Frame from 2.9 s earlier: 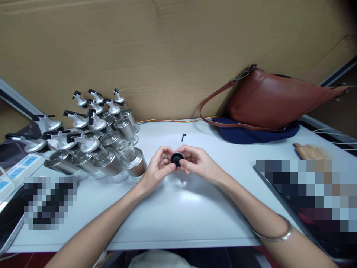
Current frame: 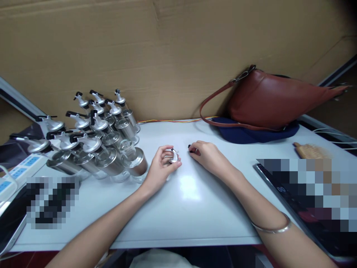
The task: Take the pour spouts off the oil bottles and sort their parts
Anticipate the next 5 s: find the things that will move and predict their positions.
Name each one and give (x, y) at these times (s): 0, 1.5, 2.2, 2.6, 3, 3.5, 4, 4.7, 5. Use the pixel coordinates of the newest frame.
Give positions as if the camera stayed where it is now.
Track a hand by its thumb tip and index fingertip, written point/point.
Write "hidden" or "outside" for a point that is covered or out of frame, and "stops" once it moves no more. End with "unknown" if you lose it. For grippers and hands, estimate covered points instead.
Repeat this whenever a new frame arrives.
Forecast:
silver pour spout with black stopper: (174, 156) (176, 155) (175, 154) (174, 152) (173, 154) (174, 152) (177, 145) (182, 177) (179, 168)
small black spout lever: (190, 147) (177, 147) (176, 146) (173, 144) (172, 146) (172, 145) (176, 134) (183, 184) (184, 170)
left hand: (181, 162)/(172, 149) (180, 162)/(173, 145) (178, 159)/(172, 144) (177, 158)/(169, 143) (178, 159)/(169, 145) (177, 157)/(170, 143) (180, 164)/(171, 138) (176, 167)/(181, 167) (176, 163)/(178, 161)
right hand: (194, 153)/(189, 154) (179, 154)/(183, 154) (180, 152)/(177, 150) (178, 159)/(173, 148) (176, 162)/(170, 146) (177, 158)/(170, 149) (182, 149)/(179, 138) (177, 172)/(181, 163) (180, 177)/(179, 167)

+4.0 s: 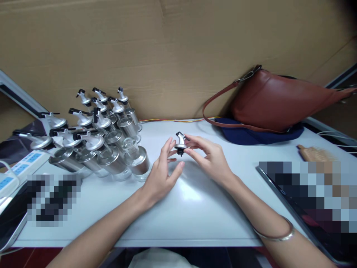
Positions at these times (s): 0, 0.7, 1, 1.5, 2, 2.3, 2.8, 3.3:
silver pour spout with black stopper: (181, 145) (184, 178) (181, 168) (197, 148) (189, 137) (172, 150) (167, 159) (169, 165)
small black spout lever: (180, 134) (185, 185) (187, 170) (209, 141) (206, 128) (179, 130) (171, 140) (174, 150)
glass oil bottle with steel sleeve: (138, 160) (138, 160) (138, 160) (136, 155) (173, 165) (176, 171) (177, 175) (177, 178)
left hand: (183, 164)/(174, 138) (179, 167)/(183, 167) (178, 163)/(180, 161) (143, 145)/(128, 133) (177, 160)/(161, 134) (183, 169)/(167, 137) (182, 172)/(178, 153) (182, 172)/(180, 167)
right hand: (185, 149)/(182, 138) (180, 172)/(184, 163) (182, 177)/(181, 167) (193, 139)/(198, 145) (199, 132)/(196, 129) (183, 127)/(180, 138) (175, 139)/(176, 147) (180, 149)/(177, 154)

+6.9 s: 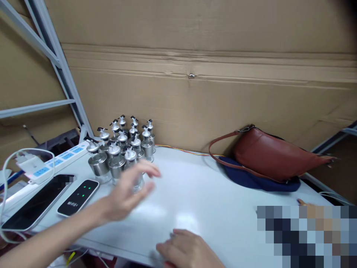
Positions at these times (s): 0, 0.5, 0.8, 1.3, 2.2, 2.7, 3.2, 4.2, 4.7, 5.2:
silver pour spout with black stopper: (131, 154) (131, 154) (131, 154) (131, 154) (198, 172) (197, 174) (197, 174) (199, 165) (187, 175) (182, 177)
small black spout lever: (129, 147) (129, 147) (129, 147) (129, 147) (198, 166) (199, 168) (196, 163) (203, 156) (189, 163) (189, 171)
glass oil bottle with steel sleeve: (133, 173) (133, 173) (133, 173) (133, 173) (192, 196) (190, 198) (189, 200) (174, 193) (138, 188) (133, 173)
left hand: (150, 180)/(157, 175) (187, 227)/(195, 195) outside (169, 189)/(178, 183) (192, 178)/(197, 175) (192, 183)/(199, 175) (192, 182)/(193, 188) (191, 186)/(181, 183) (135, 172)/(155, 168) (160, 182)/(171, 169)
right hand: (161, 255)/(157, 248) (170, 199)/(167, 178) (164, 200)/(168, 177) (165, 197)/(168, 178) (197, 182)/(188, 166) (198, 185)/(188, 171) (196, 183)/(191, 183) (202, 168)/(189, 167) (192, 178)/(182, 178) (182, 184)/(181, 175)

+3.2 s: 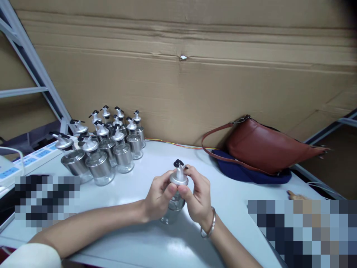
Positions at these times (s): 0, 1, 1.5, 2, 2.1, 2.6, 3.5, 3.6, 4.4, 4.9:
silver pour spout with black stopper: (179, 176) (186, 163) (172, 174) (166, 176) (167, 177) (159, 179) (156, 193) (156, 194) (156, 190) (162, 187)
small black spout lever: (178, 163) (191, 152) (176, 160) (176, 170) (176, 175) (162, 170) (161, 183) (161, 184) (161, 181) (168, 181)
glass oil bottle with steel sleeve: (173, 203) (158, 194) (120, 189) (115, 172) stops
left hand: (176, 184)/(179, 188) (176, 187)/(165, 184) (113, 172)/(138, 166) (142, 182)/(156, 166) (164, 201)/(170, 170) (168, 192)/(164, 187) (163, 223)/(156, 212) (163, 224)/(156, 212) (164, 225)/(159, 217) (166, 205)/(163, 202)
right hand: (180, 185)/(177, 184) (190, 165)/(177, 164) (180, 176)/(169, 175) (169, 183)/(168, 172) (166, 183)/(168, 173) (163, 182)/(170, 191) (164, 198)/(158, 185) (164, 197)/(159, 185) (168, 195)/(158, 187) (159, 189)/(168, 188)

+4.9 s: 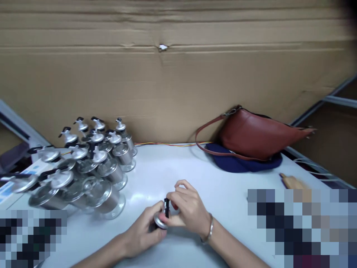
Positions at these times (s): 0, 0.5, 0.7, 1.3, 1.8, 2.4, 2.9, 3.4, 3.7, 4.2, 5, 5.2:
silver pour spout with black stopper: (161, 219) (162, 219) (162, 215) (168, 231) (156, 198) (160, 200) (159, 198) (160, 200) (160, 200) (164, 204) (167, 220) (167, 216)
small black spout lever: (167, 208) (172, 210) (168, 204) (169, 213) (180, 171) (183, 174) (180, 175) (184, 172) (185, 167) stops
left hand: (169, 230)/(165, 222) (171, 225)/(165, 225) (171, 221)/(162, 225) (176, 240)/(173, 230) (160, 201)/(160, 201) (162, 201)/(161, 203) (160, 198)/(161, 199) (167, 206)/(160, 198) (160, 199)/(160, 202) (159, 202)/(164, 204) (170, 215)/(162, 216) (169, 212)/(165, 213)
right hand: (158, 215)/(168, 206) (158, 221)/(171, 209) (159, 218)/(170, 207) (170, 205)/(172, 213) (187, 176)/(180, 175) (189, 178)/(184, 184) (187, 183)/(183, 188) (188, 177)/(185, 180) (172, 188)/(164, 188) (172, 191)/(170, 201) (168, 202)/(181, 214) (167, 199)/(180, 213)

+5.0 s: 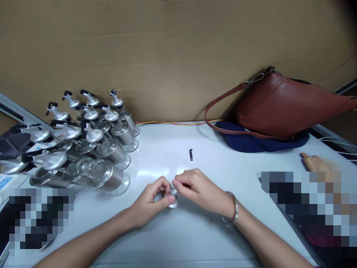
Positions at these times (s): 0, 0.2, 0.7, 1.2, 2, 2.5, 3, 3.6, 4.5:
silver pour spout with black stopper: (172, 199) (172, 196) (171, 191) (165, 191) (170, 194) (170, 192) (173, 193) (171, 193) (165, 182)
left hand: (175, 195)/(167, 195) (174, 192)/(169, 192) (172, 188)/(170, 188) (165, 179)/(169, 189) (171, 184)/(172, 190) (170, 183)/(172, 190) (179, 201)/(176, 193) (170, 185)/(175, 195) (163, 177)/(168, 179)
right hand: (173, 183)/(187, 195) (172, 180)/(186, 194) (197, 160)/(189, 160) (175, 172)/(172, 175) (173, 180)/(180, 192) (173, 180)/(184, 193) (174, 178)/(186, 192) (177, 174)/(186, 191) (194, 158)/(195, 158)

